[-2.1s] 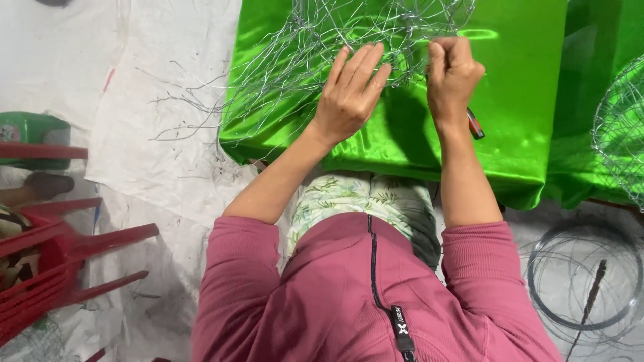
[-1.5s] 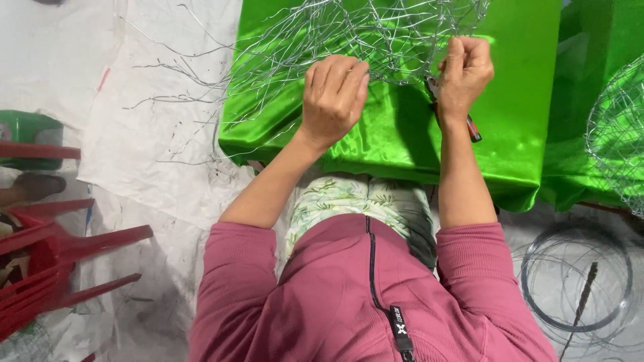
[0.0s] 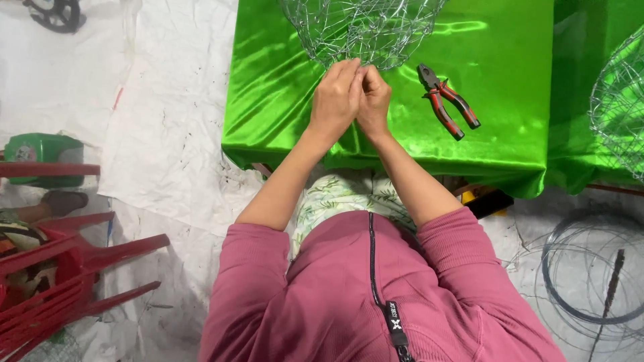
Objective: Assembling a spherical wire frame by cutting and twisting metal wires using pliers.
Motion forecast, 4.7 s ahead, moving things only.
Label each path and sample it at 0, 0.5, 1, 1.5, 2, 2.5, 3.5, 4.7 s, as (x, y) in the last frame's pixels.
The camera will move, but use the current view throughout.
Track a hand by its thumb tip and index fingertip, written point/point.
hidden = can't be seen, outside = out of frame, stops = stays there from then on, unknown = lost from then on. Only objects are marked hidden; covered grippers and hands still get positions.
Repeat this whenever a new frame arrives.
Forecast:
spherical silver wire frame: (362, 22) (360, 31) (363, 31) (365, 29) (366, 29) (367, 28) (378, 26) (377, 22)
left hand: (358, 76)/(356, 59) (354, 66)/(362, 63) (352, 67)/(362, 49) (357, 53)/(353, 33) (352, 60)/(357, 42) (344, 69)/(353, 56) (356, 61)/(356, 62) (356, 59)/(361, 55)
right hand: (353, 73)/(356, 86) (397, 57)/(390, 49) (395, 45)/(394, 33) (390, 49)/(388, 40) (380, 43)/(392, 38) (380, 43)/(394, 40) (390, 40)/(404, 43) (388, 42)/(403, 46)

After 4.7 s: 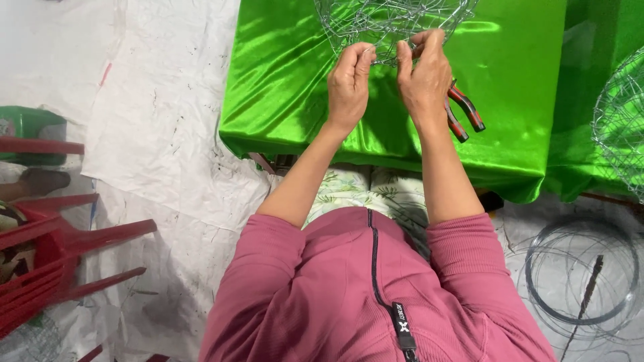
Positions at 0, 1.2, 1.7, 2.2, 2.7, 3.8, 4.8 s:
spherical silver wire frame: (392, 18) (390, 21) (390, 21) (396, 26) (395, 27) (392, 28) (393, 35)
left hand: (369, 55)/(374, 51) (350, 43)/(350, 40) (346, 41)/(338, 31) (364, 41)/(365, 41) (353, 30)/(354, 32) (355, 17)/outside (357, 34)/(374, 34)
right hand: (402, 40)/(416, 45) (396, 42)/(409, 47) (400, 55)/(413, 51) (404, 48)/(405, 55) (399, 47)/(404, 58) (392, 75)/(405, 94) (448, 78)/(447, 104)

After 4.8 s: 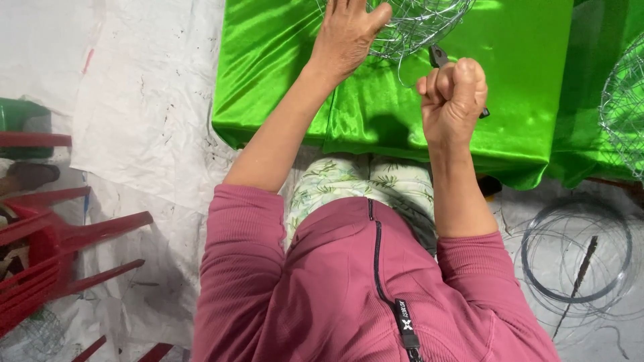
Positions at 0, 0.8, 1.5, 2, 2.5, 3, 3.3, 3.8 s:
spherical silver wire frame: (399, 16) (404, 21) (403, 0) outside outside outside outside outside
left hand: (359, 16)/(377, 15) (391, 36)/(396, 18) outside outside outside outside outside outside
right hand: (458, 63)/(456, 92) (447, 114)/(417, 81) (418, 45)/(420, 55) (428, 34)/(421, 40) (441, 24)/(432, 39) (428, 43)/(420, 43) (427, 44)/(419, 47) (425, 36)/(411, 37)

